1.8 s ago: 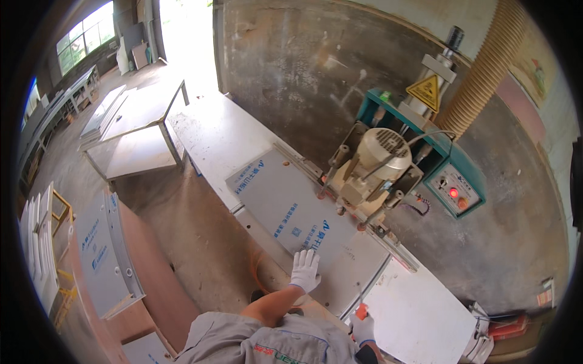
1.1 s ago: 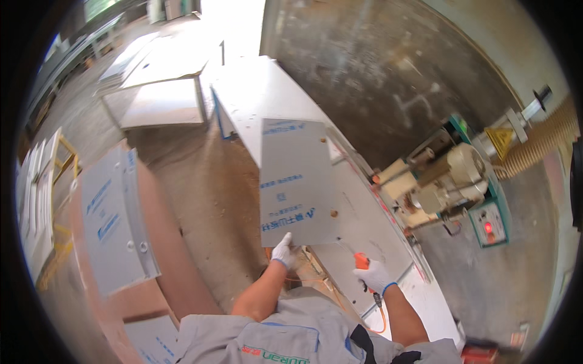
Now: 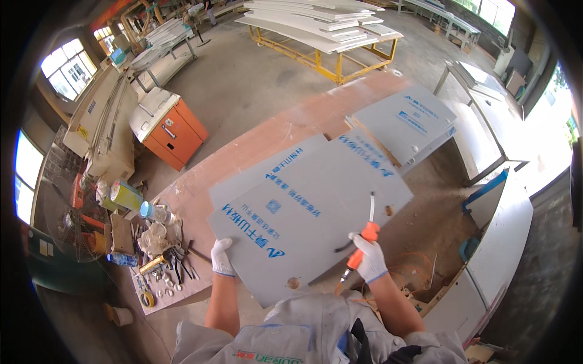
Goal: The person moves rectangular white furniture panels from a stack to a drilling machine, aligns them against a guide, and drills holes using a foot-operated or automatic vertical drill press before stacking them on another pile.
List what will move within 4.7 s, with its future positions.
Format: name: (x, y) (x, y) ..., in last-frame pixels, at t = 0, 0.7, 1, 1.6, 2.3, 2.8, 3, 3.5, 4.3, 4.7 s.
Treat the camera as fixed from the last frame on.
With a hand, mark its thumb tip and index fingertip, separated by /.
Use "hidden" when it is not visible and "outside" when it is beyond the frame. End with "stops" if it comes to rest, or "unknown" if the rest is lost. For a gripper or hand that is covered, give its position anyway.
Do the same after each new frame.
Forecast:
orange air blow gun with hose: (366, 238) (335, 197) (363, 185) (364, 233) (435, 271) (478, 263) (485, 238) (502, 181) (496, 120) (495, 107)
grey panel with two hinge holes: (310, 214) (274, 187) (276, 187) (286, 193) (286, 166) (286, 166) hidden hidden hidden hidden
long grey panel with black label: (483, 80) (483, 80) (483, 80) (483, 80) (483, 80) (483, 80) (483, 80) (483, 80) (480, 84) (487, 91)
left hand: (229, 242)/(237, 223) (209, 212)/(208, 214) (238, 237)/(235, 242) (253, 258)/(234, 238) (383, 193)/(385, 178) (448, 174)/(441, 166) (466, 157)/(460, 154) (483, 121)/(480, 121) (458, 77)/(456, 81) (474, 102)/(473, 103)
right hand: (355, 238)/(353, 235) (324, 200)/(331, 202) (350, 193)/(358, 184) (354, 244)/(357, 241) (426, 273)/(425, 278) (473, 258)/(471, 261) (482, 234)/(481, 236) (499, 177)/(498, 180) (494, 116)/(492, 117) (493, 103)/(491, 105)

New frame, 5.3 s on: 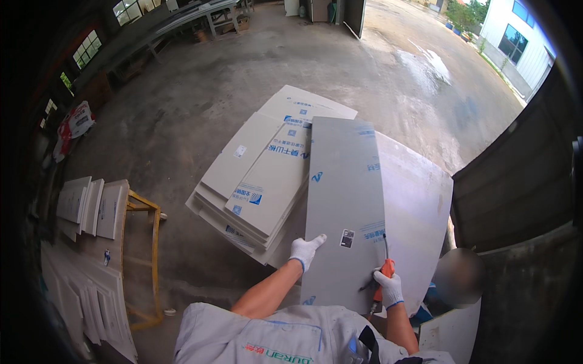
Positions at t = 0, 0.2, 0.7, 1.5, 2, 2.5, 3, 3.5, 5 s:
orange air blow gun with hose: (385, 272) (399, 290) (429, 284) (344, 250) (331, 253) (352, 248) (353, 249) (352, 249) (346, 244)
long grey panel with black label: (344, 209) (377, 222) (411, 234) (414, 228) stops
left hand: (324, 236)/(316, 244) (352, 244)/(339, 247) (383, 246)/(373, 242) (247, 216)/(232, 203) (244, 218)/(230, 204) (241, 219)/(229, 205) (241, 219)/(228, 206) (241, 219)/(228, 206) (228, 211)/(218, 203)
right hand: (375, 275)/(376, 272) (391, 288)/(392, 286) (424, 282)/(424, 280) (334, 253)/(336, 255) (321, 258)/(323, 258) (345, 252)/(343, 252) (345, 253)/(344, 254) (345, 253)/(344, 253) (337, 245)/(337, 248)

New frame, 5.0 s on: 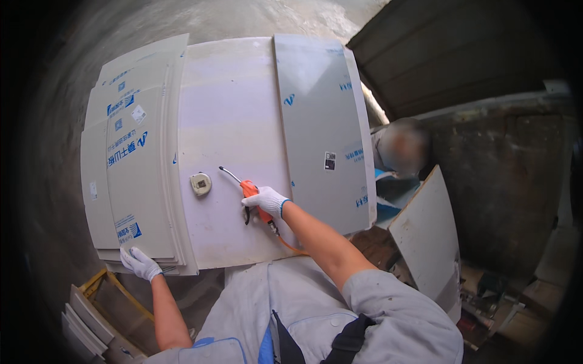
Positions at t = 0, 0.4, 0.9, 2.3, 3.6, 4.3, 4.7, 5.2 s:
orange air blow gun with hose: (252, 193) (247, 194) (242, 194) (239, 192) (262, 187) (265, 188) (265, 188) (203, 195)
narrow white panel with blue print: (137, 168) (137, 168) (137, 168) (137, 168) (137, 168) (137, 168) (132, 175) (156, 169)
left hand: (132, 249)/(120, 248) (124, 248)/(114, 248) (121, 250)/(111, 250) (120, 251)/(110, 251) (144, 254)/(126, 252) (144, 255)/(126, 253) (146, 255)/(128, 253) (179, 251)/(155, 250)
right hand: (243, 203)/(246, 202) (240, 203)/(243, 205) (237, 206)/(242, 209) (234, 205)/(239, 211) (255, 193)/(257, 196) (257, 194)/(259, 197) (257, 193)/(259, 197) (196, 200)/(200, 198)

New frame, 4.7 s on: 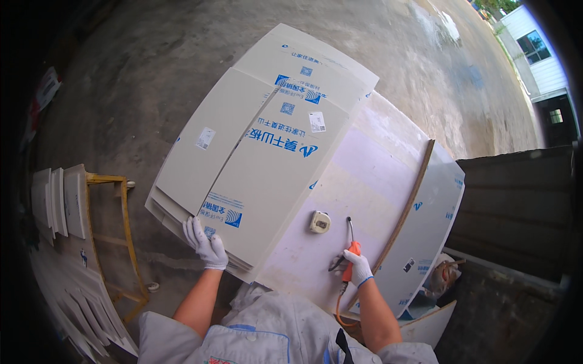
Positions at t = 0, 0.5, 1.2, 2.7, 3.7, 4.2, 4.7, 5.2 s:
orange air blow gun with hose: (353, 252) (317, 231) hidden (245, 192) (157, 249) (96, 231) (111, 218) (121, 213)
narrow white panel with blue print: (267, 164) (283, 175) (365, 218) (240, 146) (116, 217) (76, 233) (75, 220) (69, 213)
left hand: (216, 236)/(195, 218) (255, 256)/(233, 241) (374, 342)/(364, 294) (205, 166)/(200, 156) (135, 249)/(140, 241) (102, 255)/(105, 250) (91, 240)/(96, 238) (92, 227)/(84, 224)
right hand: (345, 252)/(343, 254) (310, 233)/(308, 228) (356, 284)/(346, 266) (228, 196)/(237, 189) (149, 262)/(156, 256) (97, 242)/(104, 236) (111, 230)/(116, 227) (121, 223)/(125, 223)

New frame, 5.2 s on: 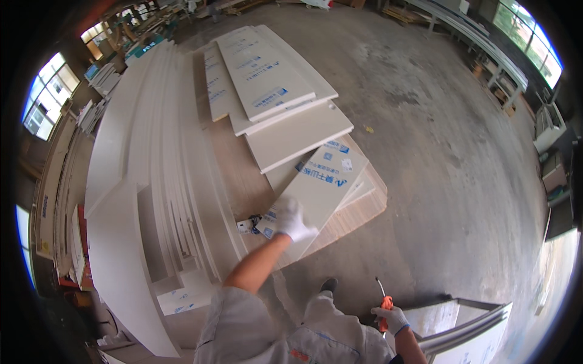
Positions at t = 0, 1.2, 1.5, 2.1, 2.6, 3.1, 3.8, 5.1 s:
orange air blow gun with hose: (386, 307) outside outside outside outside hidden hidden hidden
narrow white panel with blue print: (316, 191) (325, 204) (325, 204) (325, 204) (325, 204) hidden hidden hidden
left hand: (311, 232)/(298, 205) (405, 332)/(413, 321) (424, 347)/(434, 335) outside outside outside unknown
right hand: (377, 311)/(377, 312) outside outside outside outside unknown

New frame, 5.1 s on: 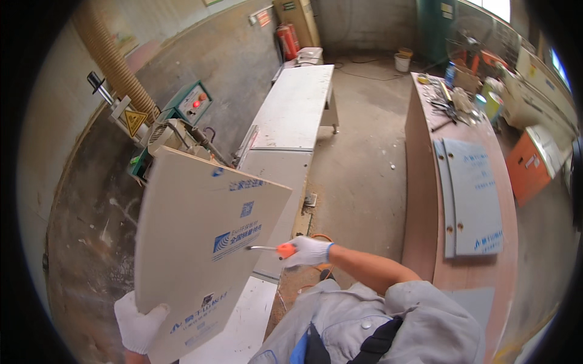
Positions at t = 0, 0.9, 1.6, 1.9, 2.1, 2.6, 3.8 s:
orange air blow gun with hose: (290, 250) (352, 146) (352, 132) (339, 143) (333, 138) (321, 136) (310, 145)
wide white panel with blue print: (205, 246) (259, 201) (288, 180) (285, 184) (287, 184) (277, 185) (275, 189)
left hand: (162, 307)/(155, 295) (262, 186)/(251, 186) (325, 161)/(318, 156) (321, 174)/(312, 169) (318, 214)/(295, 215) (304, 225)/(278, 232) (314, 229)/(300, 246)
right hand: (287, 264)/(286, 258) (355, 149)/(357, 150) (355, 134)/(355, 132) (340, 150)/(344, 150) (328, 143)/(331, 144) (317, 142)/(319, 143) (314, 150)/(313, 152)

